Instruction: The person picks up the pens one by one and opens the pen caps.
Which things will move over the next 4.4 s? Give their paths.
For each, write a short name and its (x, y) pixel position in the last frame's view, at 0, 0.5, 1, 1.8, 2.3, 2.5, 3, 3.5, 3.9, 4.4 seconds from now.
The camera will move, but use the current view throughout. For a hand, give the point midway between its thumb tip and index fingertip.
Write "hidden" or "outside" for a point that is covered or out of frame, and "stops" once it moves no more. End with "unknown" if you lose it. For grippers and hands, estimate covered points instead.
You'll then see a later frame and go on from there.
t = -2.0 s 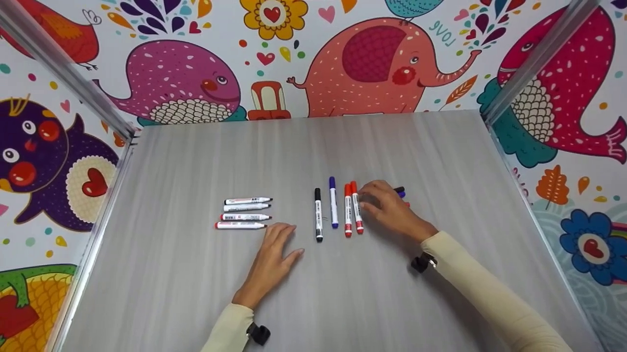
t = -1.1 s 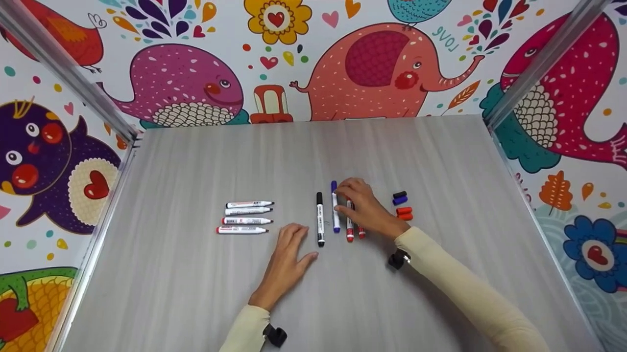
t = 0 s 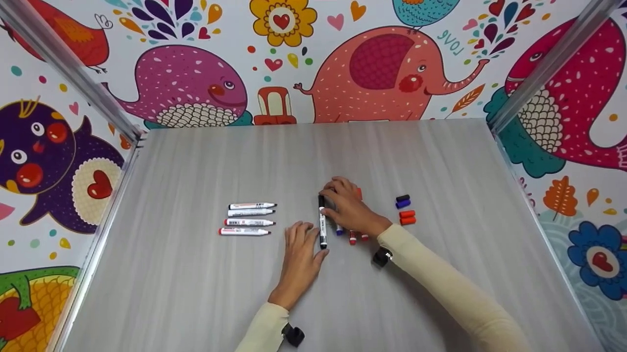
white marker with black ends: (322, 222) (324, 224) (325, 228) (338, 235) stops
black marker cap: (321, 200) (323, 203) (327, 203) (340, 208) (347, 212) (351, 216) (356, 221) (360, 226) (360, 233) (358, 234)
left hand: (323, 245) (325, 247) (323, 247) (339, 251) (341, 250) (341, 250) (341, 247) (342, 241) stops
right hand: (319, 207) (321, 209) (324, 210) (335, 216) (339, 218) (341, 222) (344, 226) (349, 232) (348, 240) (347, 242)

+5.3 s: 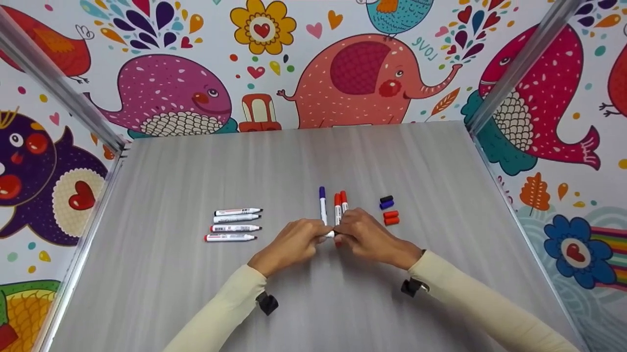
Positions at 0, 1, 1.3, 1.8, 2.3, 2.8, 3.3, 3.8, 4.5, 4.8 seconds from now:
white marker with black ends: (319, 236) (314, 238) (303, 232) (289, 228) (273, 220) (253, 210) (242, 204) stops
black marker cap: hidden (347, 235) (357, 221) (362, 217) (370, 209) (383, 199) (388, 194) stops
left hand: (323, 243) (326, 243) (316, 238) (300, 234) (281, 226) (262, 217) (248, 210) stops
right hand: (334, 241) (344, 238) (352, 229) (357, 225) (368, 217) (379, 207) (385, 199) stops

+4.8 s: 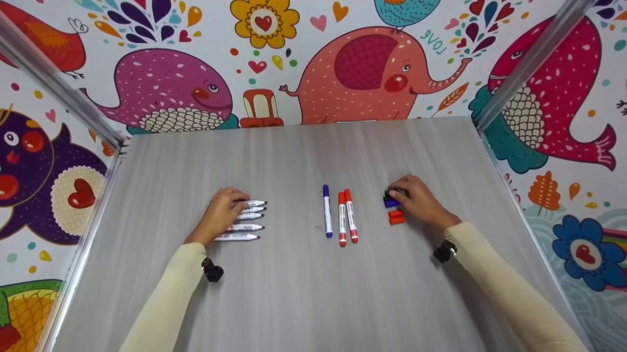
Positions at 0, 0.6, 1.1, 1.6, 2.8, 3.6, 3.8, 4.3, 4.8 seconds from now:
left hand: (247, 206) (243, 206) (248, 204) (280, 212) (314, 231) (322, 232) (324, 232) stops
right hand: (388, 196) (387, 196) (385, 195) (374, 195) (348, 196) (336, 197) (332, 197) (325, 196) (324, 197)

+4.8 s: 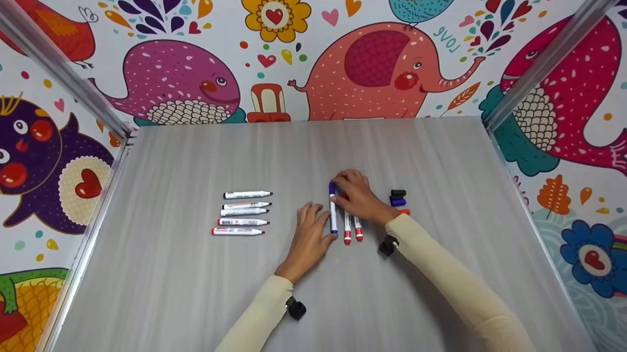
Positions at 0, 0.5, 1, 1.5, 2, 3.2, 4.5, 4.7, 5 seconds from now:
white marker with blue ends: (333, 209) (331, 217) (329, 228) (325, 227) (322, 224) (328, 230) (331, 234) stops
blue marker cap: (332, 189) (331, 193) (326, 200) (330, 202) (338, 210) (349, 228) hidden hidden hidden
left hand: (334, 228) (331, 234) (331, 241) (329, 236) (326, 234) (330, 238) (339, 243) stops
right hand: (330, 194) (330, 198) (323, 207) (326, 207) (330, 214) (341, 236) (342, 244) stops

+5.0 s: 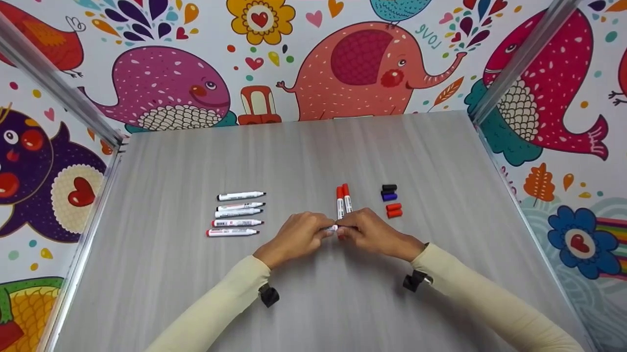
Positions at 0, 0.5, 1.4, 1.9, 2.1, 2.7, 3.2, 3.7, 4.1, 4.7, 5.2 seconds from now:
white marker with blue ends: (324, 230) (324, 230) (313, 226) (299, 226) (293, 229) (276, 234) (259, 241) (244, 244) (238, 245) stops
blue marker cap: hidden hidden (344, 224) (356, 225) (360, 225) (370, 227) (381, 228) (391, 227) (395, 225) stops
left hand: (335, 237) (334, 236) (325, 232) (309, 234) (303, 235) (286, 242) (268, 246) (253, 249) (246, 249) stops
right hand: (336, 239) (334, 237) (342, 233) (352, 234) (356, 234) (367, 235) (378, 236) (388, 234) (392, 232) stops

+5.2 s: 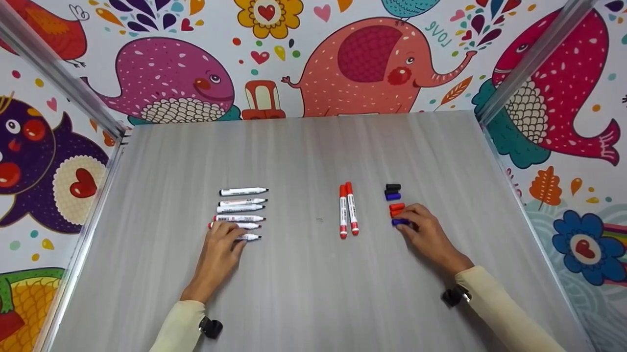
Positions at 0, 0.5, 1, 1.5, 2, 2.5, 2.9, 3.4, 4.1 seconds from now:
left hand: (245, 241) (246, 239) (253, 238) (276, 241) (295, 242) (313, 242) (325, 237) (335, 236) (343, 236)
right hand: (396, 229) (396, 226) (395, 223) (389, 221) (377, 217) (367, 213) (360, 209) (350, 203) (343, 199)

